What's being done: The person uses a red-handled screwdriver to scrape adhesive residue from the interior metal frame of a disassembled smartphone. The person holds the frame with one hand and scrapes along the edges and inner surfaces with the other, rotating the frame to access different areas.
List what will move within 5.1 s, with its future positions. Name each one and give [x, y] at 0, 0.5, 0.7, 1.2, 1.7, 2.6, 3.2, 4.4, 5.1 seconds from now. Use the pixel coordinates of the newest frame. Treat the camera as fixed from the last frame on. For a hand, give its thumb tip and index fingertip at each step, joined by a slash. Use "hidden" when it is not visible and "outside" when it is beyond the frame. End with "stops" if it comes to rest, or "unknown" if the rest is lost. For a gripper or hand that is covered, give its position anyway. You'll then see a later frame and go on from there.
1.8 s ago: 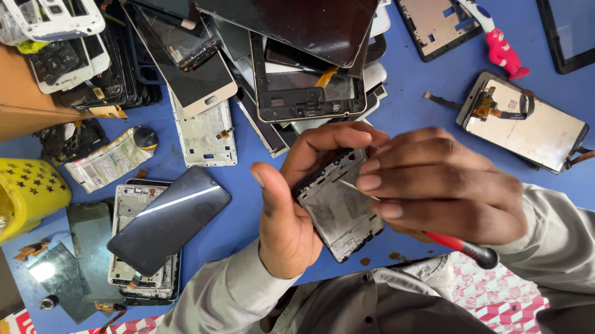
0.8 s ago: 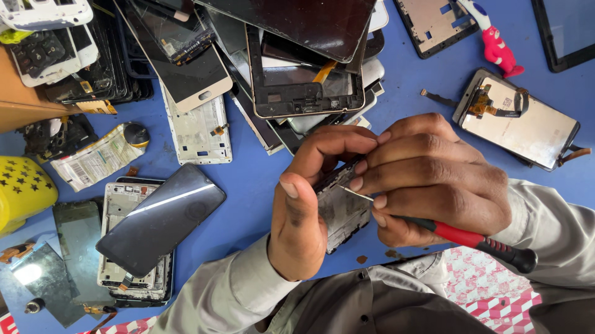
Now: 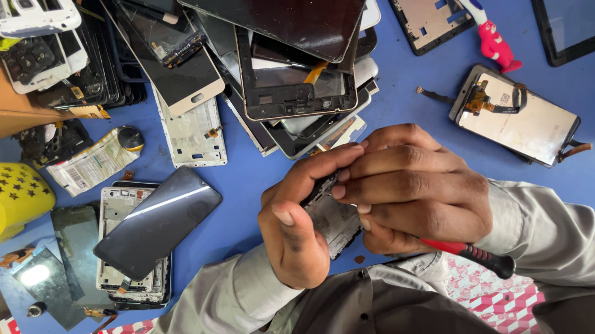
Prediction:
red and black handled screwdriver: [428, 239] [431, 240] [432, 243] [431, 226] [420, 227] [416, 230] [438, 221] [430, 221] [483, 163]
left hand: [277, 214]/[349, 150] [268, 216]/[350, 159] [260, 223]/[347, 162] [247, 190]/[353, 164] [251, 198]/[351, 161] [252, 210]/[349, 155] [249, 210]/[352, 156] [244, 198]/[347, 155] [289, 166]/[356, 145]
right hand: [358, 208]/[369, 209] [364, 213]/[377, 215] [366, 210]/[377, 218] [363, 217]/[382, 213] [354, 213]/[369, 210] [351, 218]/[364, 208] [361, 217]/[382, 198] [359, 213]/[372, 204] [425, 156]/[412, 146]

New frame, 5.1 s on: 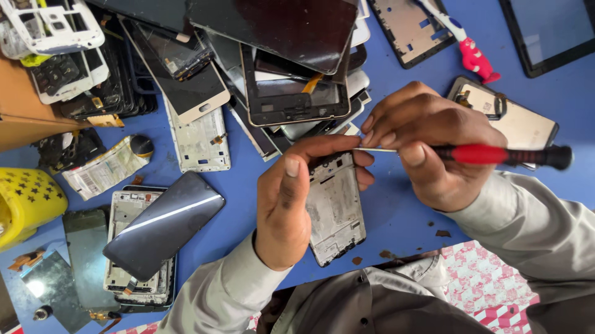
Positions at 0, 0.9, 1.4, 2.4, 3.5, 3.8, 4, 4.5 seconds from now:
silver metal smartphone frame with black rim: [334, 208] [358, 208] [321, 188] [354, 161] [334, 147] [331, 140] [329, 140] [327, 146]
red and black handled screwdriver: [462, 154] [471, 122] [403, 141] [475, 100] [533, 136] [414, 187] [435, 175] [438, 180]
left hand: [288, 160]/[350, 145] [324, 167]/[362, 126] [221, 171]/[299, 128] [255, 177]/[310, 127] [253, 172]/[310, 115] [255, 166]/[314, 110] [260, 163]/[319, 122] [270, 158]/[310, 129]
right hand: [410, 149]/[400, 142] [432, 110]/[427, 87] [356, 162]/[361, 133] [415, 102]/[429, 87] [514, 118]/[493, 73] [382, 153]/[390, 161] [390, 139]/[404, 142] [397, 142]/[403, 152]

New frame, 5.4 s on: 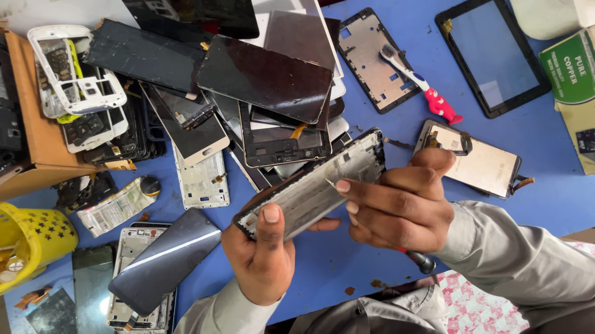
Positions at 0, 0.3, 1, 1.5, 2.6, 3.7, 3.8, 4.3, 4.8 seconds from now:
silver metal smartphone frame with black rim: [311, 189] [312, 192] [311, 191] [309, 188] [308, 188] [325, 167] [326, 166] [325, 156] [321, 153]
red and black handled screwdriver: [383, 230] [391, 228] [391, 229] [389, 228] [391, 226] [355, 242] [362, 234] [353, 239] [355, 239]
left hand: [270, 207]/[299, 179] [269, 212]/[292, 180] [265, 206]/[298, 183] [263, 204]/[296, 183] [270, 211]/[291, 187] [271, 207]/[308, 166] [271, 213]/[307, 166] [263, 211]/[293, 169] [269, 215]/[293, 172]
right hand: [351, 200]/[360, 211] [358, 197]/[366, 207] [358, 201]/[366, 207] [356, 202]/[366, 208] [362, 193]/[371, 199] [325, 220]/[327, 222] [323, 216]/[325, 220] [328, 222]/[330, 225] [323, 218]/[330, 225]

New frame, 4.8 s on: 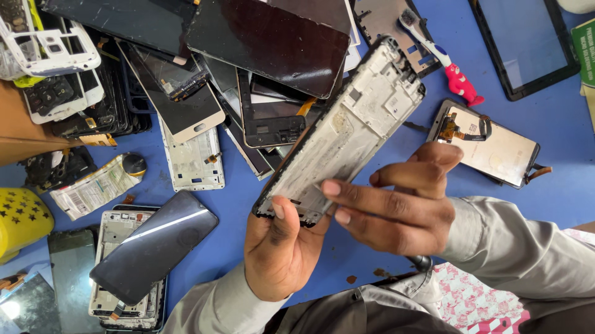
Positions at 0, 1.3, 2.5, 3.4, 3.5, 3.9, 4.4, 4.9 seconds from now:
silver metal smartphone frame with black rim: [341, 133] [348, 134] [347, 133] [346, 135] [348, 135] [346, 135] [348, 135] [360, 141]
red and black handled screwdriver: [377, 230] [377, 227] [382, 221] [380, 226] [387, 220] [385, 222] [381, 230] [369, 236]
left hand: [281, 202]/[307, 153] [285, 199]/[314, 152] [281, 192]/[313, 153] [281, 190]/[313, 154] [282, 192]/[314, 153] [281, 193]/[311, 154] [279, 196]/[309, 155] [270, 193]/[323, 145]
right hand: [339, 205]/[350, 214] [344, 205]/[355, 216] [348, 196]/[347, 203] [350, 197]/[349, 204] [351, 189]/[348, 200] [354, 196]/[353, 205] [345, 204]/[351, 213] [331, 216]/[340, 225]

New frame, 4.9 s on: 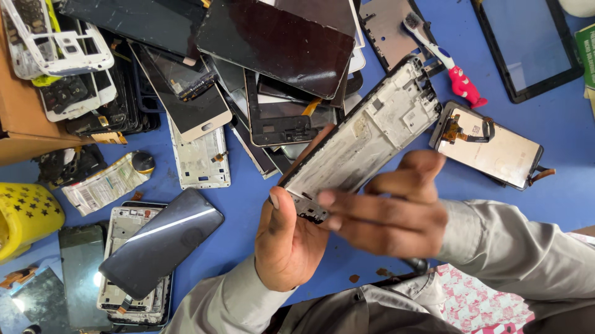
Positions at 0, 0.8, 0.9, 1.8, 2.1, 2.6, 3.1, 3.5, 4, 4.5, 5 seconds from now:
silver metal smartphone frame with black rim: [360, 140] [353, 136] [353, 138] [362, 131] [358, 129] [356, 124] [358, 135] [359, 131] [357, 134] [354, 133] [338, 140]
red and black handled screwdriver: [369, 233] [392, 221] [379, 225] [375, 225] [382, 221] [379, 224] [384, 232] [387, 233] [384, 236] [403, 213] [401, 205]
left hand: [272, 190]/[324, 144] [263, 193]/[310, 142] [261, 192]/[312, 143] [276, 188]/[318, 138] [278, 187]/[318, 132] [280, 182]/[316, 132] [283, 190]/[320, 136] [284, 191]/[323, 133] [276, 189]/[321, 127] [275, 188]/[315, 130] [286, 178]/[303, 137]
right hand: [332, 213]/[340, 222] [354, 185]/[357, 198] [337, 202]/[348, 214] [344, 201]/[348, 210] [351, 194]/[353, 202] [346, 197]/[350, 206] [351, 208]/[354, 214] [348, 202]/[349, 209] [346, 214]/[350, 216] [363, 189]/[367, 187] [369, 168]/[371, 170]

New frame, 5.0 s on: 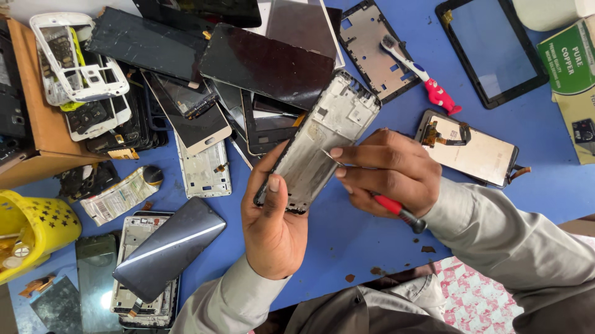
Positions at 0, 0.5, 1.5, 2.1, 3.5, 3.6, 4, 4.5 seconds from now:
right hand: [347, 166]/[346, 165] [344, 165]/[345, 163] [340, 174]/[339, 180] [344, 161]/[343, 164] [344, 154]/[352, 161] [350, 164]/[350, 171] [346, 172]/[347, 174] [337, 169]/[347, 175]

